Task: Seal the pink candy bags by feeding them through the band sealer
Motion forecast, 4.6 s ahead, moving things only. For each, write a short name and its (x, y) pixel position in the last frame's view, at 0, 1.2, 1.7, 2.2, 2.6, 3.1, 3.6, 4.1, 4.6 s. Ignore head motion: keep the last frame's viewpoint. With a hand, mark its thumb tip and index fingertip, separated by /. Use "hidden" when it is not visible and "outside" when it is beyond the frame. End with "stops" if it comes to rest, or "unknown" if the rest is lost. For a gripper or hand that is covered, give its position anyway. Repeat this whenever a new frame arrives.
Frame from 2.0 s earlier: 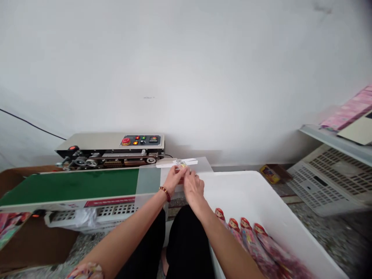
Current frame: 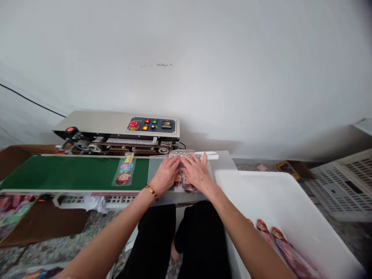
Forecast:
doll-print candy bag: hidden (153, 171) (100, 169) (100, 169) hidden hidden hidden hidden hidden
doll-print candy bag: hidden hidden (177, 173) (132, 169) (93, 168) (93, 168) hidden hidden hidden
doll-print candy bag: hidden hidden hidden (178, 173) (167, 172) (118, 169) (118, 169) hidden hidden
doll-print candy bag: hidden hidden hidden hidden hidden (176, 172) (177, 172) (170, 169) (125, 169)
left hand: (174, 169)/(178, 162) (151, 168)/(156, 160) (176, 172)/(179, 163) (160, 169)/(164, 163) (164, 172)/(169, 161) (172, 169)/(174, 162) (176, 173)/(176, 161) (170, 170)/(172, 160) (165, 168)/(170, 162)
right hand: (183, 166)/(180, 160) (180, 169)/(178, 167) (193, 169)/(188, 162) (183, 166)/(177, 161) (188, 170)/(184, 161) (183, 166)/(178, 161) (179, 155)/(177, 157) (192, 167)/(186, 164) (182, 165)/(176, 160)

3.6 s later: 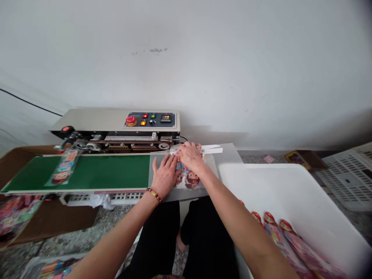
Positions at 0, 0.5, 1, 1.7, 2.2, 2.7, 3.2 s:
stack of blue-and-pink doll candy bags: (191, 170) (190, 170) (189, 172) (181, 171) (188, 169) (188, 169) (180, 171)
doll-print candy bag: (178, 168) (172, 166) (124, 167) (124, 167) hidden hidden hidden
doll-print candy bag: hidden hidden (177, 169) (142, 165) (87, 168) (87, 168) hidden
doll-print candy bag: hidden hidden hidden hidden (178, 168) (178, 167) (146, 167)
left hand: (178, 169)/(178, 157) (172, 166)/(173, 156) (167, 164)/(171, 158) (147, 164)/(151, 157) (177, 168)/(178, 158) (177, 168)/(178, 157) (147, 165)/(150, 157)
right hand: (180, 150)/(179, 153) (194, 162)/(188, 159) (184, 160)/(178, 156) (186, 165)/(181, 161) (190, 161)/(185, 156) (187, 152)/(182, 151) (185, 165)/(179, 158)

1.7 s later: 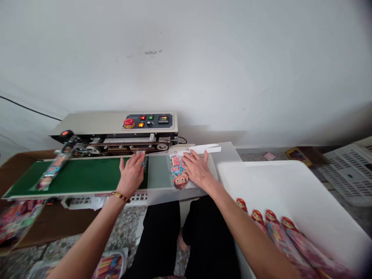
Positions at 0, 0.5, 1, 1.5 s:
doll-print candy bag: (141, 166) (86, 170) (86, 170) hidden
doll-print candy bag: hidden (177, 168) (177, 167) (145, 168)
left hand: (146, 165)/(150, 158) (176, 168)/(177, 157) (176, 168)/(177, 157) (146, 166)/(148, 158)
right hand: (185, 165)/(180, 161) (189, 161)/(184, 156) (185, 152)/(180, 151) (184, 165)/(178, 158)

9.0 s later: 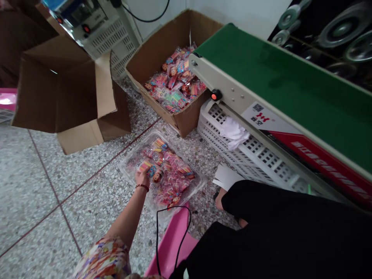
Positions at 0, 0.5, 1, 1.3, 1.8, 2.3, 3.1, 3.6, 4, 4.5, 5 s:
stack of striped doll candy bags: (151, 170) (166, 177) (262, 235) hidden hidden hidden outside outside outside outside outside
left hand: (149, 165)/(147, 166) (168, 171)/(165, 168) (274, 238)/(254, 209) unknown

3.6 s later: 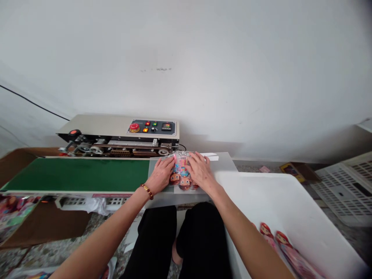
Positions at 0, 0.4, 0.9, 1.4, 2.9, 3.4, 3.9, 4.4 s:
stack of striped doll candy bags: (185, 172) (184, 173) (184, 173) (180, 174) (184, 174) (193, 173) (194, 170) (184, 175)
doll-print candy bag: (175, 170) (162, 171) (111, 170) (111, 170) hidden hidden hidden hidden
doll-print candy bag: hidden hidden (176, 172) (143, 170) hidden hidden hidden hidden
doll-print candy bag: hidden hidden hidden hidden (165, 173) (113, 171) (113, 171) hidden
doll-print candy bag: hidden hidden hidden hidden hidden (172, 174) (127, 171) (84, 167)
doll-print candy bag: hidden hidden hidden hidden hidden hidden (174, 174) (162, 173)
left hand: (171, 170)/(177, 162) (160, 171)/(166, 161) (177, 172)/(178, 162) (149, 168)/(153, 161) (162, 173)/(167, 163) (172, 174)/(177, 162) (152, 171)/(156, 163) (158, 173)/(163, 161)
right hand: (188, 165)/(185, 159) (185, 167)/(181, 161) (184, 164)/(180, 159) (181, 169)/(177, 163) (183, 169)/(179, 164) (188, 167)/(184, 160) (173, 168)/(171, 161) (185, 171)/(182, 162)

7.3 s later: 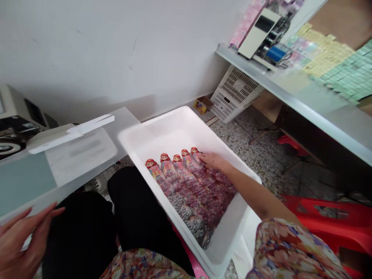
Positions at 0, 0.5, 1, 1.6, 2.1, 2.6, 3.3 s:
stack of pink mermaid candy bags: (198, 157) (198, 157) (202, 155) (112, 160) (86, 148) (86, 152) (72, 158)
right hand: (206, 163)/(197, 157) (203, 163)/(197, 155) (203, 149)/(204, 148) (110, 144)/(123, 148) (71, 140)/(79, 137) (83, 139)/(92, 119) (65, 156)/(60, 148)

